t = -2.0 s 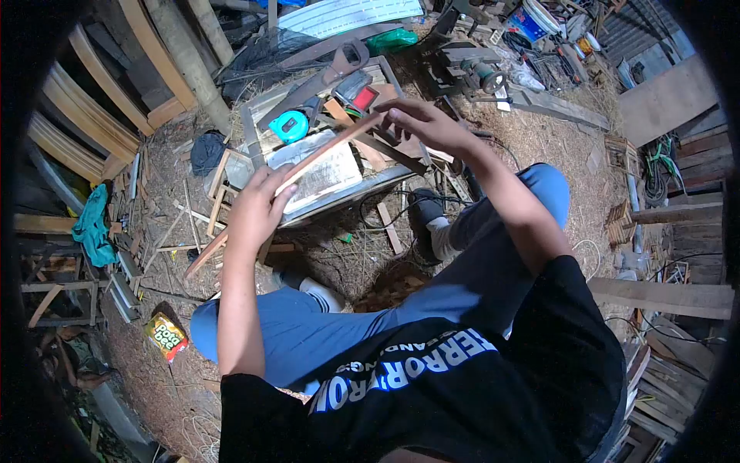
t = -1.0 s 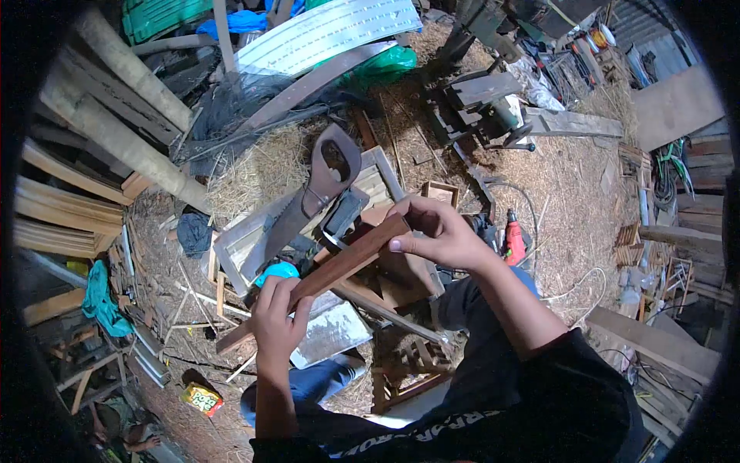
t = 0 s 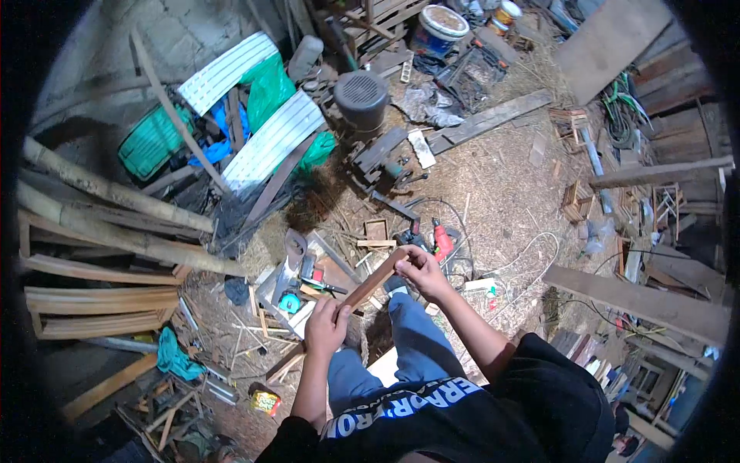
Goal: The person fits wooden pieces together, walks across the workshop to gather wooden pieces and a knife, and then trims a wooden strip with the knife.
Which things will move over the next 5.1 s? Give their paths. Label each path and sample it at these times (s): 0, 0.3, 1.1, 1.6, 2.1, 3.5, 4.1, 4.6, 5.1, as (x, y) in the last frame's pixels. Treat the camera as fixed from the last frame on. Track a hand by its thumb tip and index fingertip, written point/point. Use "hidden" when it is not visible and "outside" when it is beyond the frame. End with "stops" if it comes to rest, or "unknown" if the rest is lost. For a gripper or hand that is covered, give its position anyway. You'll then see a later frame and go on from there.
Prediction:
long reddish-brown wooden strips: (341, 313) (344, 329) (313, 418) (357, 367) (564, 197) (647, 94) (672, 96) (665, 105) (657, 97)
left hand: (348, 308)/(341, 307) (355, 327)/(343, 325) (327, 424)/(311, 411) (370, 367)/(357, 358) (575, 195)/(563, 194) (649, 100)/(643, 97) (678, 103)/(674, 99) (669, 114)/(666, 111) (662, 103)/(658, 102)
right hand: (397, 264)/(393, 254) (410, 296)/(411, 281) (440, 449)/(444, 440) (527, 394)/(524, 387) (598, 213)/(595, 212) (667, 127)/(667, 127) (683, 128)/(686, 128) (676, 135)/(680, 139) (671, 124)/(674, 128)

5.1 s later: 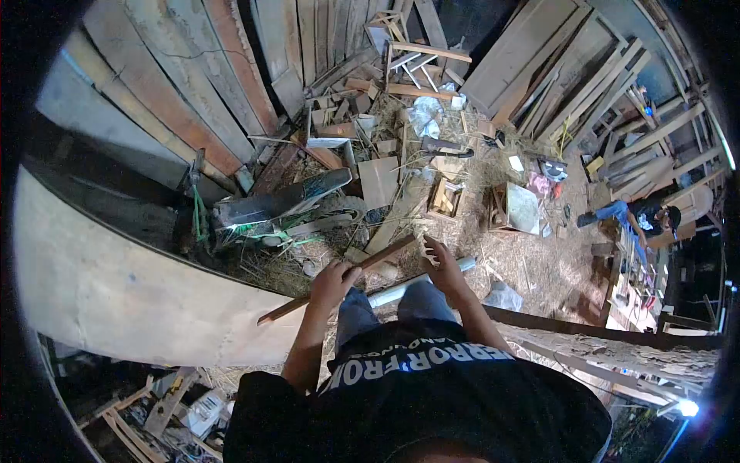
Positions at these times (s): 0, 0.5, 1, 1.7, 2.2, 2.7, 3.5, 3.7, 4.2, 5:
long reddish-brown wooden strips: (339, 279) (356, 225) (419, 155) (435, 126) (424, 115) (422, 105) (464, 120) (462, 124) (462, 135) (451, 132)
short pale wooden slat: hidden hidden (464, 122) (464, 122) (464, 122) (464, 122) (464, 122) (464, 122) (464, 120) (471, 105)
left hand: (359, 270)/(350, 269) (368, 214)/(359, 219) (428, 151)/(421, 155) (442, 121)/(433, 126) (435, 110)/(428, 116) (433, 97)/(426, 104) (467, 117)/(463, 121) (464, 121)/(462, 125) (462, 132)/(460, 137) (453, 130)/(449, 133)
right hand: (423, 260)/(425, 237) (461, 224)/(463, 213) (476, 165)/(476, 162) (491, 151)/(489, 151) (499, 157)/(500, 156) (525, 131)/(524, 131) (492, 124)/(489, 123) (474, 127)/(471, 124) (463, 123)/(464, 121) (471, 105)/(472, 106)

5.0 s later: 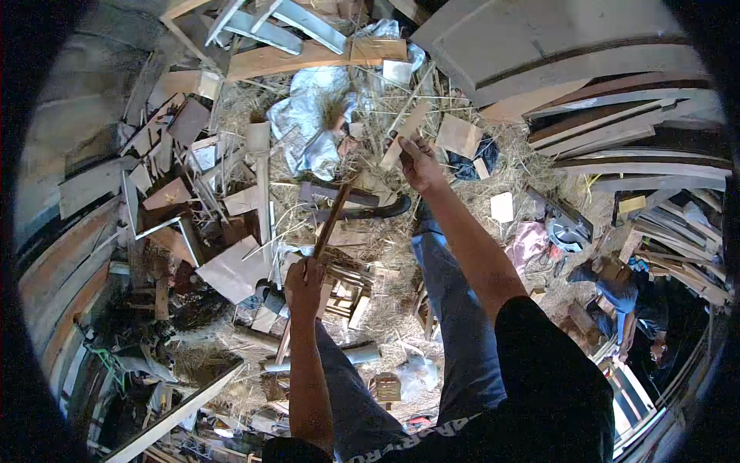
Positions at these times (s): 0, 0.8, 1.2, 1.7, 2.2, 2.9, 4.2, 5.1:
long reddish-brown wooden strips: (312, 264) (243, 323) (231, 333) (236, 333) (233, 321) (239, 316) (283, 284) (293, 288)
short pale wooden slat: (405, 134) (324, 176) (278, 193) (293, 205) (302, 221) (271, 307) (313, 296) (308, 328)
long knife with black handle: (364, 213) (364, 213) (364, 213) (364, 213) (364, 213) (364, 213) (357, 213) (347, 236)
left hand: (314, 263)/(310, 260) (239, 323)/(244, 320) (226, 337)/(234, 334) (228, 335)/(236, 329) (224, 326)/(238, 316) (249, 309)/(252, 306) (296, 283)/(293, 282) (302, 304)/(290, 290)
right hand: (403, 138)/(407, 138) (329, 187)/(315, 176) (284, 238)/(280, 190) (304, 238)/(289, 214) (327, 243)/(313, 234) (311, 325)/(307, 314) (386, 214)/(381, 200) (366, 264)/(378, 251)

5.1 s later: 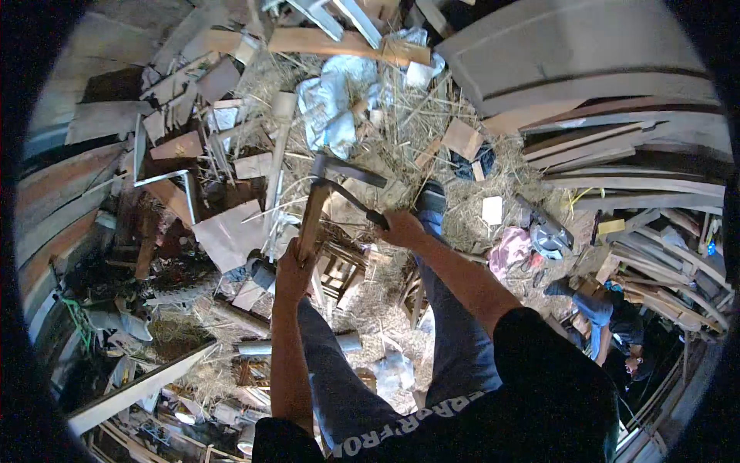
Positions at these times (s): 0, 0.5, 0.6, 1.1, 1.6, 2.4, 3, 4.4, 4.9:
long reddish-brown wooden strips: (308, 237) (192, 359) (185, 372) (194, 458) outside outside outside outside outside
short pale wooden slat: (316, 281) hidden hidden hidden hidden outside outside outside outside
long knife with black handle: (358, 205) (281, 272) (215, 322) (180, 438) (292, 444) (206, 445) outside outside outside
left hand: (314, 254)/(303, 241) (198, 361)/(185, 357) (193, 373)/(180, 368) (203, 460)/(186, 455) outside outside outside outside outside
right hand: (375, 231)/(386, 221) (314, 326)/(322, 324) (260, 383)/(267, 371) outside outside/(394, 442) outside/(258, 462) outside outside outside

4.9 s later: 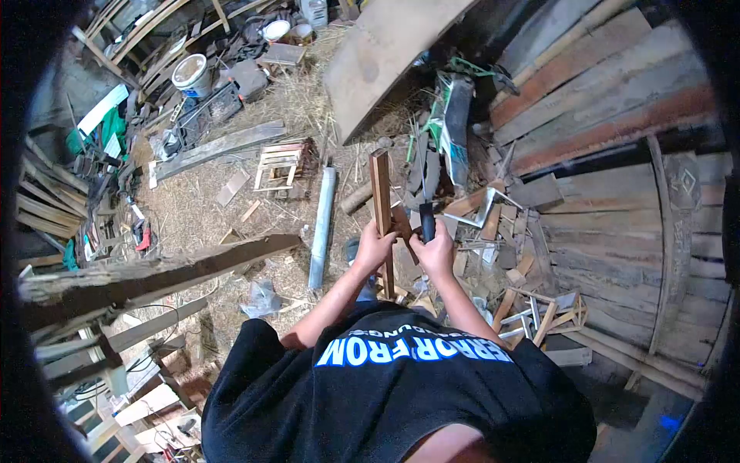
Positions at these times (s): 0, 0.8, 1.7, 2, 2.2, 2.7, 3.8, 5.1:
long reddish-brown wooden strips: (384, 220) (288, 138) (261, 70) (229, 77) (204, 82) (126, 143) (84, 196) (76, 264)
short pale wooden slat: (405, 231) (309, 131) (278, 60) (238, 66) (212, 72) (131, 133) (85, 186) (77, 250)
long knife with black handle: (425, 204) (322, 96) (266, 45) (228, 53) (205, 63) (129, 123) (82, 185) (73, 252)
left hand: (397, 234)/(394, 221) (305, 132)/(301, 136) (271, 60)/(270, 65) (236, 65)/(239, 70) (209, 70)/(214, 75) (128, 134)/(132, 135) (84, 187)/(86, 189) (74, 255)/(76, 256)
right hand: (413, 235)/(428, 228) (324, 129)/(335, 124) (285, 55)/(286, 51) (247, 59)/(246, 54) (222, 67)/(220, 61) (135, 128)/(137, 121) (87, 179)/(86, 178) (78, 245)/(78, 242)

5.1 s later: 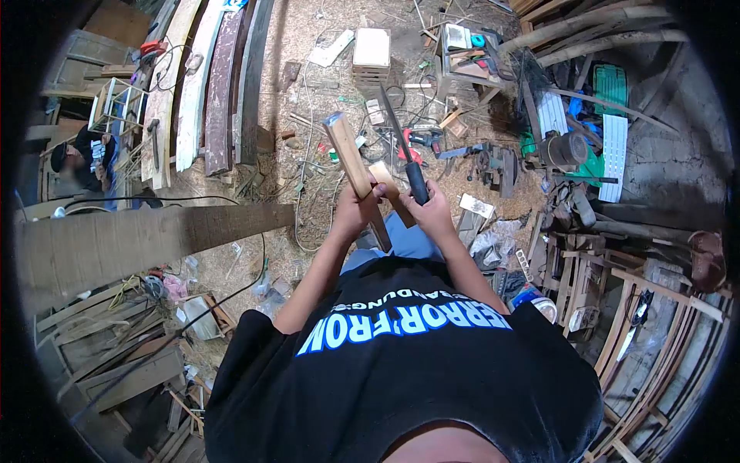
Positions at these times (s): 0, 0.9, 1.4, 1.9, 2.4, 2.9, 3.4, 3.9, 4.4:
long reddish-brown wooden strips: (360, 183) (392, 60) (387, 32) outside outside outside (481, 9) (468, 8) (469, 19)
short pale wooden slat: (391, 192) (422, 71) (415, 50) (402, 9) (456, 5) (502, 31) (497, 49) (484, 56) (476, 70)
long knife with black handle: (406, 153) (453, 69) (454, 58) (442, 29) (488, 34) (519, 53) (505, 70) (479, 67) (476, 80)
left hand: (383, 188)/(381, 183) (410, 54)/(398, 42) (400, 25)/(396, 25) outside outside outside outside/(491, 11) (485, 0)/(480, 11) (477, 13)/(477, 16)
right hand: (401, 198)/(411, 193) (443, 99)/(452, 97) (433, 75)/(444, 82) (407, 29)/(417, 44) (453, 24)/(455, 32) (494, 38)/(496, 46) (485, 50)/(484, 57) (467, 51)/(464, 54) (464, 64)/(462, 70)

